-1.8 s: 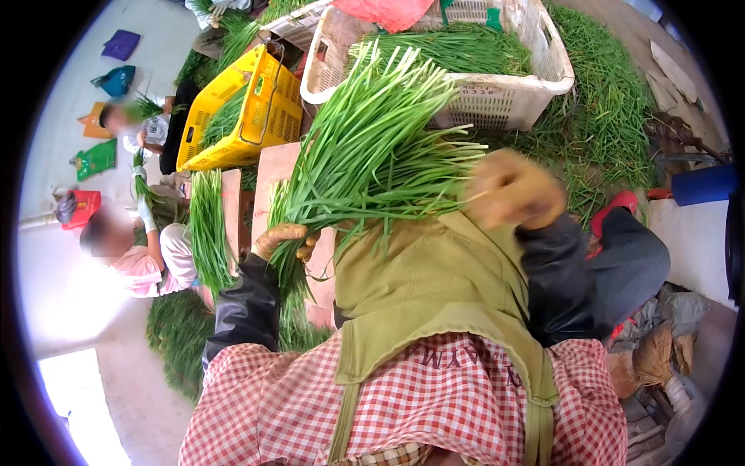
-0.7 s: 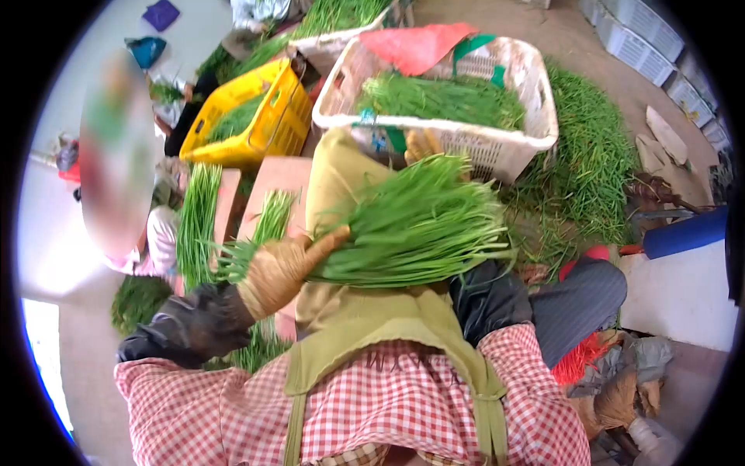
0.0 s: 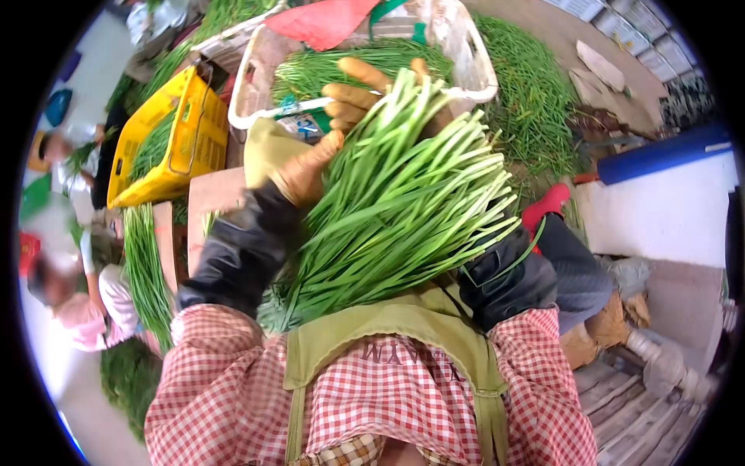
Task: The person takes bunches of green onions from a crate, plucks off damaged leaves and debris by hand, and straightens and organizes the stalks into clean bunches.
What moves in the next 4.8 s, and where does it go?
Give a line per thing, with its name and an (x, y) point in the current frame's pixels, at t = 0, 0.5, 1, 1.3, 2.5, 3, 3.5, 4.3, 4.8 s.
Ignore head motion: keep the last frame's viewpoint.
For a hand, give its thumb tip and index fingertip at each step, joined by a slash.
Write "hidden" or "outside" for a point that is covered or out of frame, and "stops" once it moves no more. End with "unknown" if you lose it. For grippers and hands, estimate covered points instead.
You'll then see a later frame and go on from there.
bunch of green onions: (390, 210) (375, 203) (377, 203) (388, 209) (395, 210) (408, 234) (394, 207) (410, 222) (387, 214)
left hand: (324, 135)/(361, 124) (334, 180)/(365, 182) (339, 190)/(370, 191) (346, 193)/(375, 195) (352, 183)/(382, 190) (383, 182)/(418, 211) (350, 198)/(386, 204) (403, 152)/(445, 182) (359, 140)/(412, 153)
right hand: (433, 70)/(362, 71) (557, 183)/(539, 184) (449, 208)/(445, 211) (472, 199)/(466, 202) (535, 146)/(513, 147) (425, 147)/(420, 146) (500, 154)/(455, 149) (490, 106)/(438, 117) (465, 216)/(444, 209)

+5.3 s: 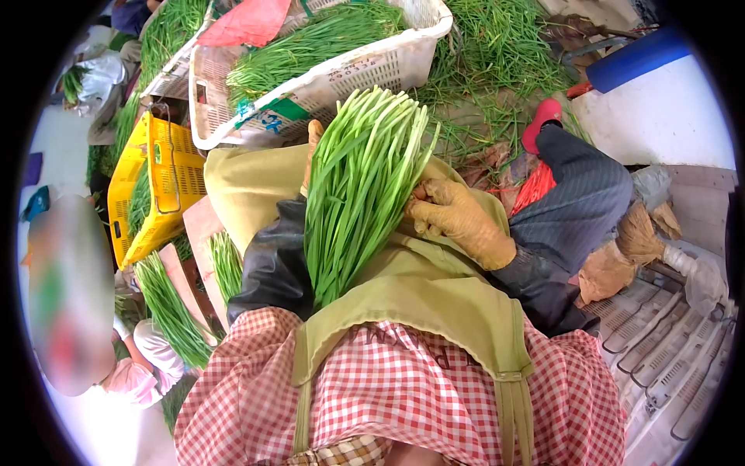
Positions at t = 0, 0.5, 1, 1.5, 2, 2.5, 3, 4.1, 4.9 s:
bunch of green onions: (361, 192) (366, 187) (393, 199) (404, 215) hidden (303, 59) (306, 64) (302, 68) (310, 71)
left hand: (301, 123)/(361, 111) (301, 129)/(359, 121) (388, 138)/(399, 129) (418, 157)/(415, 158) (268, 0)/(392, 2) (317, 106)/(336, 91) (349, 117)/(357, 113) (327, 117)/(338, 108) (330, 118)/(345, 109)
right hand: (408, 209)/(410, 214) (457, 132)/(442, 124) (445, 114)/(414, 87) (467, 118)/(453, 123) outside (334, 57)/(330, 87) (322, 71)/(318, 72) (345, 87)/(348, 85) (345, 83)/(344, 86)

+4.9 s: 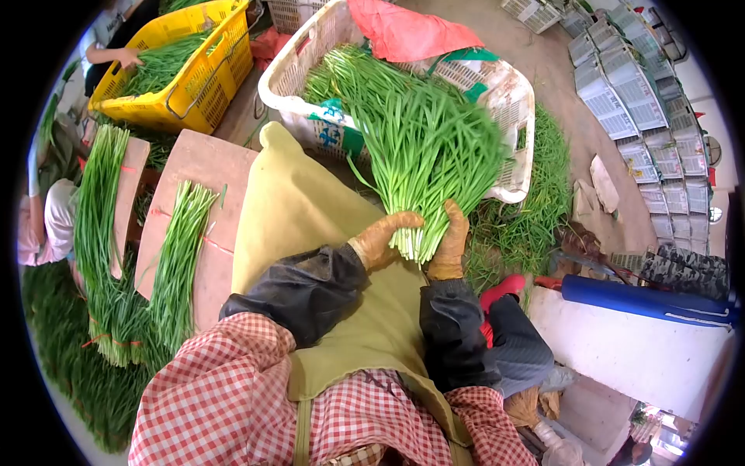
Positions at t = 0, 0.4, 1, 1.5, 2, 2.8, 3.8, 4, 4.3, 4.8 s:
bunch of green onions: (431, 163) (423, 163) (416, 159) (416, 156) (409, 155) (402, 155) (406, 152) (415, 164) (422, 162) (446, 257)
left hand: (416, 220)/(427, 219) (403, 208)/(414, 207) (415, 214)/(428, 217) (407, 213)/(417, 213) (413, 216)/(420, 220) (414, 220)/(419, 223) (411, 223)/(421, 221) (411, 220)/(422, 220) (418, 229)/(421, 231) (335, 205)/(389, 173)
right hand: (445, 201)/(435, 194) (444, 203)/(427, 199) (464, 204)/(448, 220) (429, 220)/(432, 208) (425, 187)/(428, 184) (419, 165)/(417, 161) (406, 178)/(405, 177) (518, 171)/(512, 164) (438, 215)/(434, 215) (502, 203)/(489, 192)

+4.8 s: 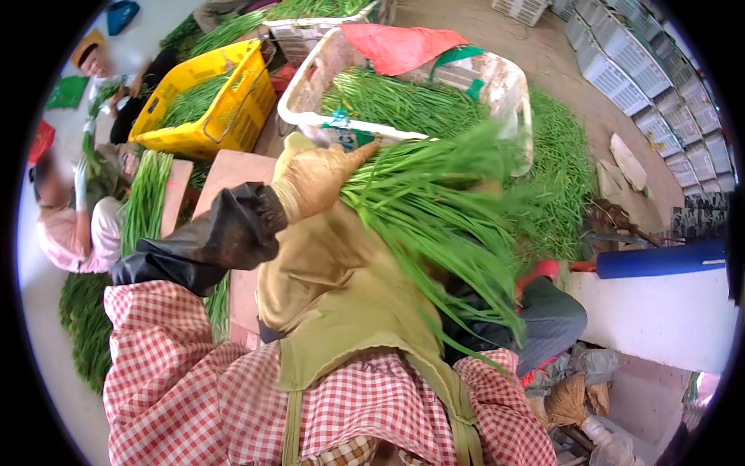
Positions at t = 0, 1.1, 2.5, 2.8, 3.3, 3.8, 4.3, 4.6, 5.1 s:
bunch of green onions: (436, 210) (347, 152) (433, 125) (419, 129) (423, 138) (424, 141) (414, 137) (410, 131) (414, 141)
left hand: (333, 173)/(372, 142) (281, 124)/(285, 77) (432, 156)/(420, 156) (420, 169)/(428, 169) (422, 183)/(431, 183) (417, 181)/(433, 180) (414, 174)/(438, 179) (415, 178)/(430, 181) (420, 182)/(432, 189)
right hand: (504, 173)/(490, 167) (426, 296)/(427, 307) (440, 162)/(436, 159) (441, 170)/(428, 166) (445, 169)/(450, 168) (447, 175)/(436, 181) (461, 153)/(469, 167) (422, 144)/(422, 132) (431, 119)/(434, 121)

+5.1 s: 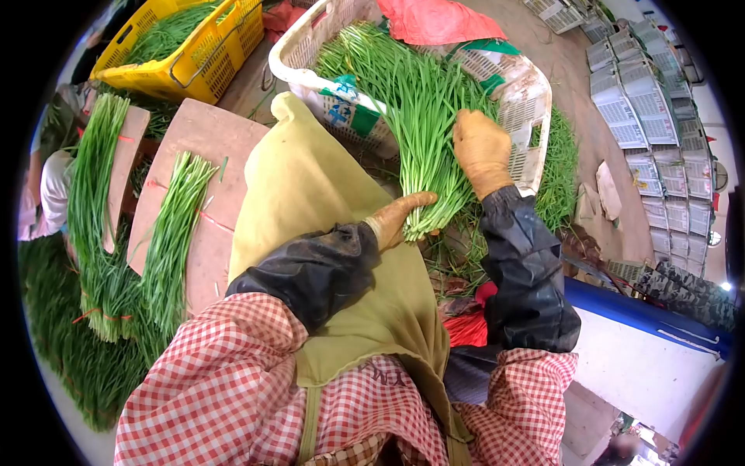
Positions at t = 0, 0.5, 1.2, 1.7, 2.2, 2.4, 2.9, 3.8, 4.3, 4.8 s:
left hand: (434, 197)/(441, 204) (424, 185)/(445, 194) (413, 181)/(422, 180) (402, 171)/(421, 172) (424, 188)/(440, 188) (425, 186)/(445, 191) (428, 187)/(444, 190) (433, 198)/(447, 204) (437, 215)/(443, 220) (427, 231)/(430, 235)
right hand: (464, 127)/(466, 129) (572, 161)/(576, 158) (449, 190)/(443, 195) (443, 189)/(441, 180) (460, 184)/(439, 184) (476, 183)/(452, 191) (440, 218)/(447, 212) (446, 198)/(440, 208) (465, 196)/(464, 214) (569, 175)/(567, 172)

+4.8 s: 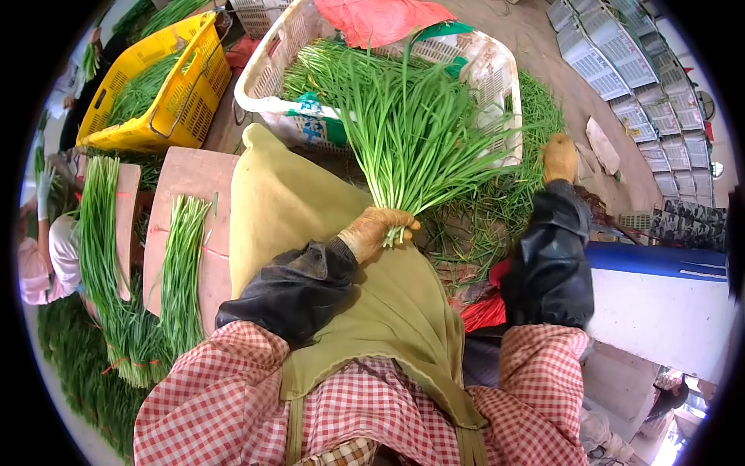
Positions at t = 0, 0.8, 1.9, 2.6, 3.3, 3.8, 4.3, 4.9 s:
bunch of green onions: (413, 140) (407, 142) (411, 144) (300, 217) (317, 214) (298, 210) stops
left hand: (410, 220)/(415, 223) (401, 209)/(405, 214) (402, 213)/(406, 216) (231, 286)/(237, 296) (232, 282)/(241, 282) (224, 293)/(231, 301) stops
right hand: (547, 133)/(545, 130) (435, 178)/(451, 162) (525, 208)/(528, 195) (439, 230)/(436, 228) (270, 333)/(272, 321) (386, 263)/(386, 254) (388, 185)/(390, 189) (372, 184)/(365, 180)

